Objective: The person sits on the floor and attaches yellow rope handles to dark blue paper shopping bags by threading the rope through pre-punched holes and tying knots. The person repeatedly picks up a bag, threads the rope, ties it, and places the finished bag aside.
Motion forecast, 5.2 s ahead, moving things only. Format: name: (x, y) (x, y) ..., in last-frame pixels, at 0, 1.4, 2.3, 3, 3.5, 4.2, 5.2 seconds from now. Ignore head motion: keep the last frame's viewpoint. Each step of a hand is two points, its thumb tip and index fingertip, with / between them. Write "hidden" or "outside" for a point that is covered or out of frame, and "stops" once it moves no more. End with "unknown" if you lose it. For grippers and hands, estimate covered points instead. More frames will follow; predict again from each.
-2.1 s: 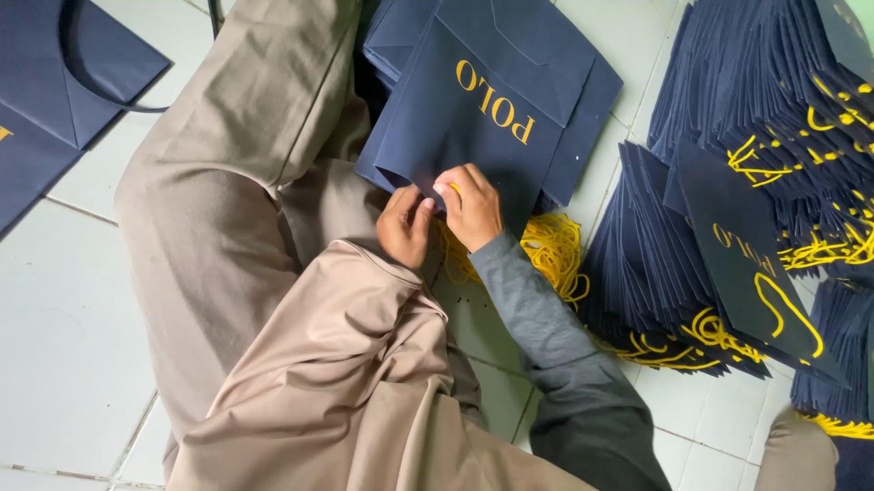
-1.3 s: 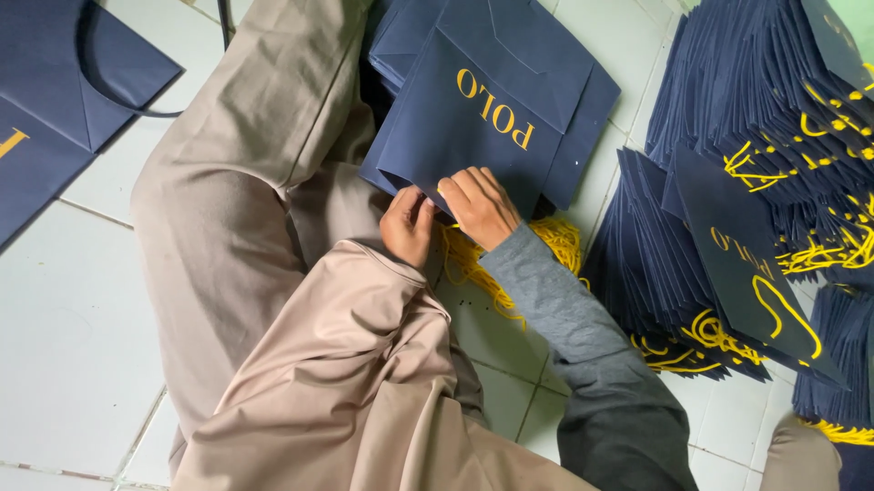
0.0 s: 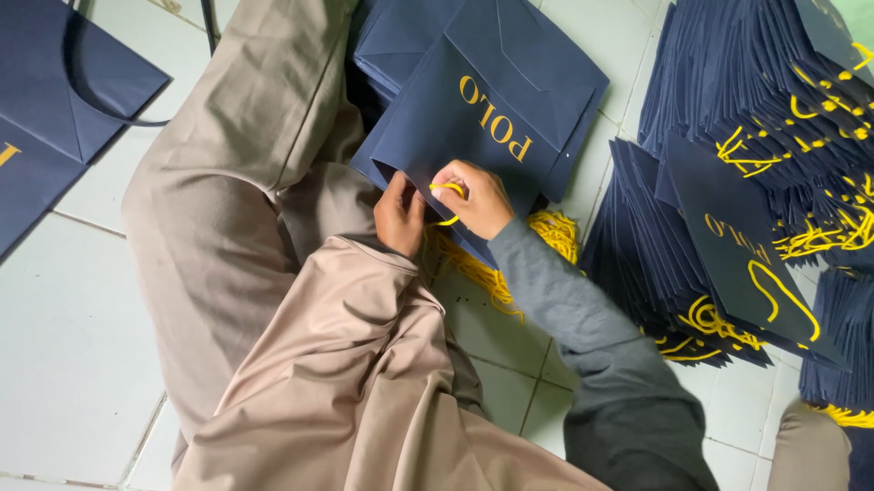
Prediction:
yellow rope handle: (453, 192) (445, 179) (448, 173) (446, 174) (445, 176) (456, 212) (455, 184)
left hand: (425, 188)/(424, 186) (431, 190)/(432, 188) (439, 179)/(433, 171) (436, 181)/(436, 179) (439, 180)/(439, 180) (442, 181)/(442, 183) (429, 184)/(429, 186)
right hand: (441, 195)/(437, 183) (444, 189)/(442, 180) (447, 178)/(447, 174) (445, 177)/(444, 175) (450, 180)/(446, 174) (446, 178)/(440, 173) (434, 193)/(447, 135)

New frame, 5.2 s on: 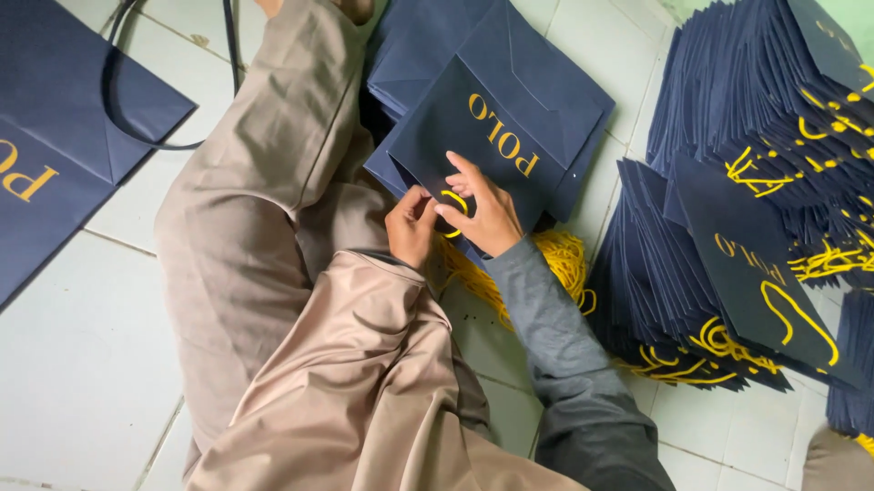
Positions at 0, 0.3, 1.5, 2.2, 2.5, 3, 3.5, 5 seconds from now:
yellow rope handle: (460, 200) (462, 190) (431, 193) (489, 190) (481, 180) (470, 182) (465, 182) (456, 173)
left hand: (436, 201)/(436, 203) (439, 198)/(440, 195) (434, 223)/(438, 210) (453, 220)/(450, 212) (447, 226)/(445, 218) (448, 228)/(447, 225) (444, 226)/(445, 216) (448, 230)/(449, 224)
right hand: (440, 210)/(451, 154) (450, 198)/(455, 147) (420, 240)/(419, 230) (524, 217)/(515, 216) (506, 208)/(513, 193) (509, 238)/(492, 220) (487, 243)/(485, 235) (464, 216)/(464, 219)

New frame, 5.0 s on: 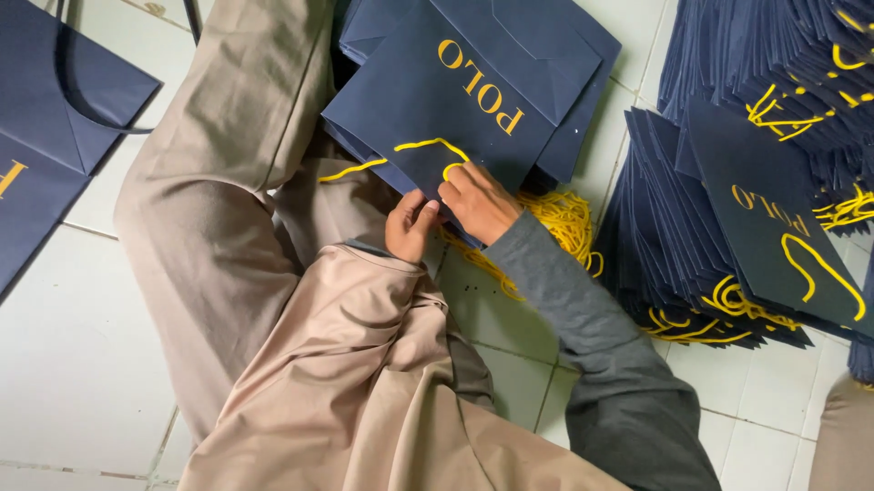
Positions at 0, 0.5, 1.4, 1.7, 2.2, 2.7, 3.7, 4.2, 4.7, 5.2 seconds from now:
navy POLO paper bag: (467, 98) (465, 96) (464, 95) (463, 94) (463, 95) (471, 72) stops
yellow rope handle: (437, 142) (437, 135) (441, 127) (433, 131) (436, 126) (437, 112) (431, 128) stops
left hand: (436, 203)/(438, 197) (432, 203)/(434, 185) (437, 194)/(433, 176) (437, 192)/(431, 174) (441, 193)/(433, 173) (438, 209)/(433, 193) (437, 211)/(434, 204) (429, 206)/(427, 201) (429, 200)/(424, 198) (422, 198)/(421, 196)
right hand: (448, 189)/(449, 193) (451, 195)/(446, 196) (447, 191)/(445, 184) (446, 182)/(442, 189) (446, 193)/(445, 182) (472, 171)/(478, 133) (449, 208)/(446, 206) (434, 194)/(437, 188) (434, 200)/(436, 197) (427, 205)/(437, 188)

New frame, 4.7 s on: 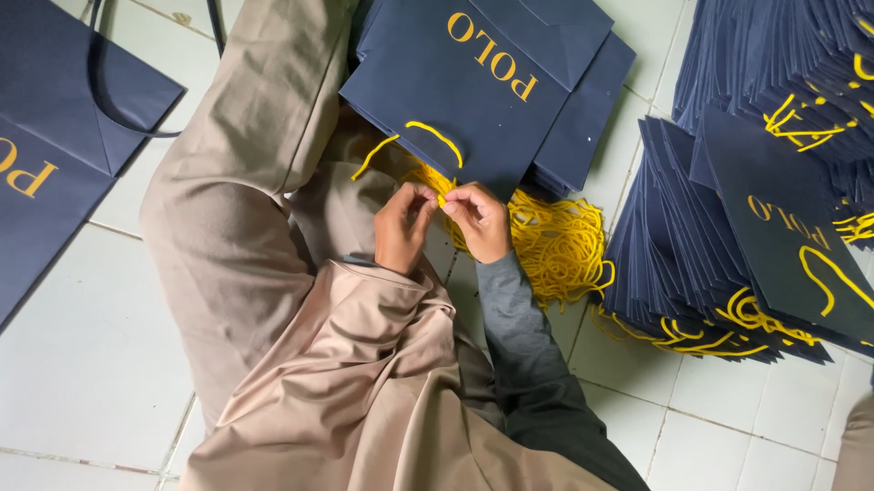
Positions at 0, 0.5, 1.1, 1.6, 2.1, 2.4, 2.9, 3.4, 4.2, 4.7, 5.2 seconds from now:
navy POLO paper bag: (477, 78) (477, 78) (477, 78) (477, 78) (477, 78) (472, 67) (461, 63) (467, 73) stops
yellow rope handle: (440, 135) (438, 135) (438, 135) (437, 134) (435, 136) (418, 122) (424, 148) (444, 157) (437, 157) stops
left hand: (436, 202)/(432, 200) (430, 200)/(429, 198) (426, 198)/(428, 196) (438, 201)/(438, 200) (380, 163)/(363, 141) (387, 170)/(382, 168) (401, 182)/(410, 179) (415, 184)/(414, 178) (398, 181)/(397, 182) (392, 180)/(387, 176) (403, 180)/(398, 179)
right hand: (442, 202)/(443, 199) (435, 207)/(445, 190) (453, 199)/(444, 194) (456, 192)/(459, 194) (461, 212)/(452, 199) (414, 166)/(432, 133) (420, 172)/(430, 137) (415, 209)/(413, 206) (410, 169)/(408, 164) (406, 175)/(403, 172) (408, 171)/(407, 165)

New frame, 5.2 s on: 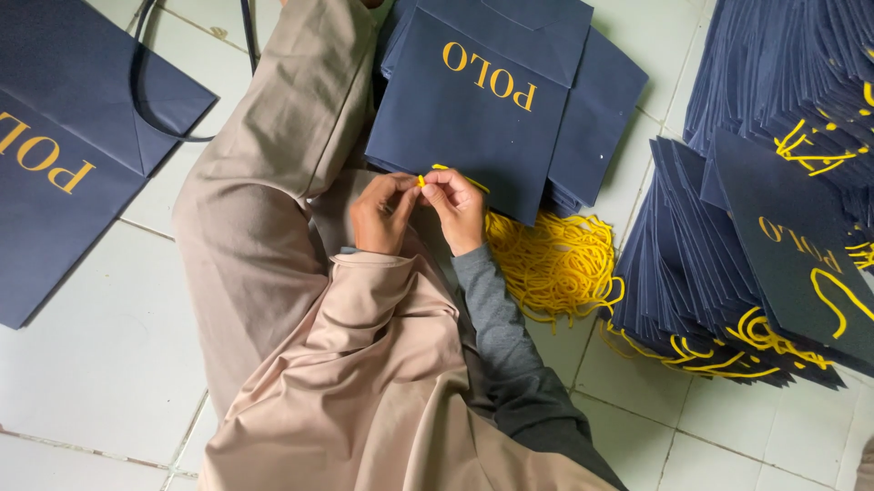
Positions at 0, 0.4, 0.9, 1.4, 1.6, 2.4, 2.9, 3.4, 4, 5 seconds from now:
yellow rope handle: (451, 172) (447, 171) (452, 172) (457, 174) (456, 172) (469, 174) (451, 181) (455, 163) (492, 144) (496, 132)
left hand: (420, 190)/(416, 189) (411, 187)/(411, 185) (411, 188)/(411, 186) (436, 199)/(425, 186) (425, 196)/(423, 191) (429, 204)/(425, 204) (435, 208)/(428, 196) (430, 212)/(431, 167) (443, 234)/(456, 197) (482, 209)/(475, 191)
right hand: (425, 183)/(425, 178) (425, 189)/(425, 179) (437, 185)/(423, 181) (434, 187)/(423, 184) (438, 181)/(435, 183) (443, 186)/(434, 189) (458, 185)/(456, 170) (495, 178)/(497, 152) (519, 155)/(517, 152) (406, 147)/(377, 105)

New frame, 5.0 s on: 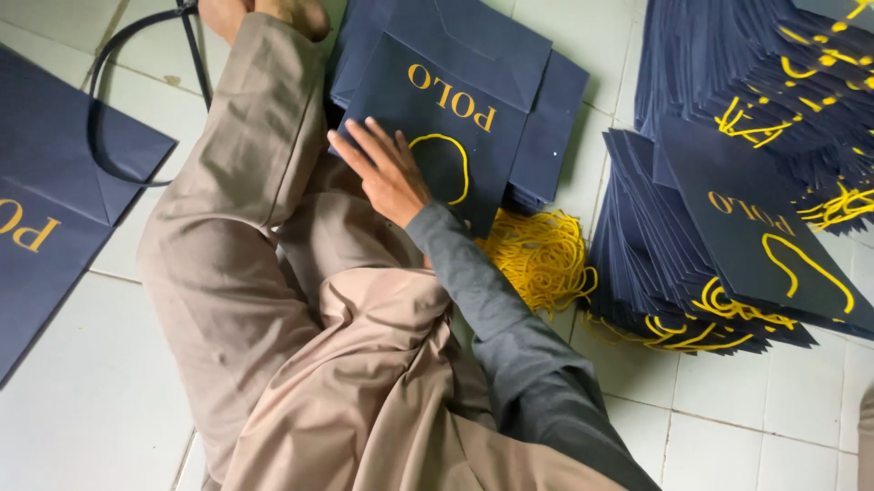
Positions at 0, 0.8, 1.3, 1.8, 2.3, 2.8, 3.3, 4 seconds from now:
navy POLO paper bag: (445, 109) (488, 143) (484, 142) (484, 142) (484, 142) (480, 142) (482, 144) (469, 144)
yellow rope handle: (455, 145) (420, 217) (405, 218) (405, 218) (405, 218) (389, 218) (395, 224) (390, 227)
yellow rope handle: hidden hidden (495, 274) (443, 279) (469, 270) (481, 263) (449, 214) (449, 255)
left hand: (452, 220)/(443, 203) (409, 203)/(425, 191) (463, 274)/(459, 276) (438, 231)/(444, 232) (470, 261)/(474, 250) (428, 236)/(419, 223) (433, 226)/(430, 217) (440, 231)/(435, 221)
right hand: (369, 170)/(332, 134) (552, 269)/(554, 262) (490, 277)/(494, 279) (459, 325)/(456, 323) (460, 276)/(472, 268) (490, 246)/(490, 235) (449, 211)/(443, 203) (438, 213)/(435, 214)

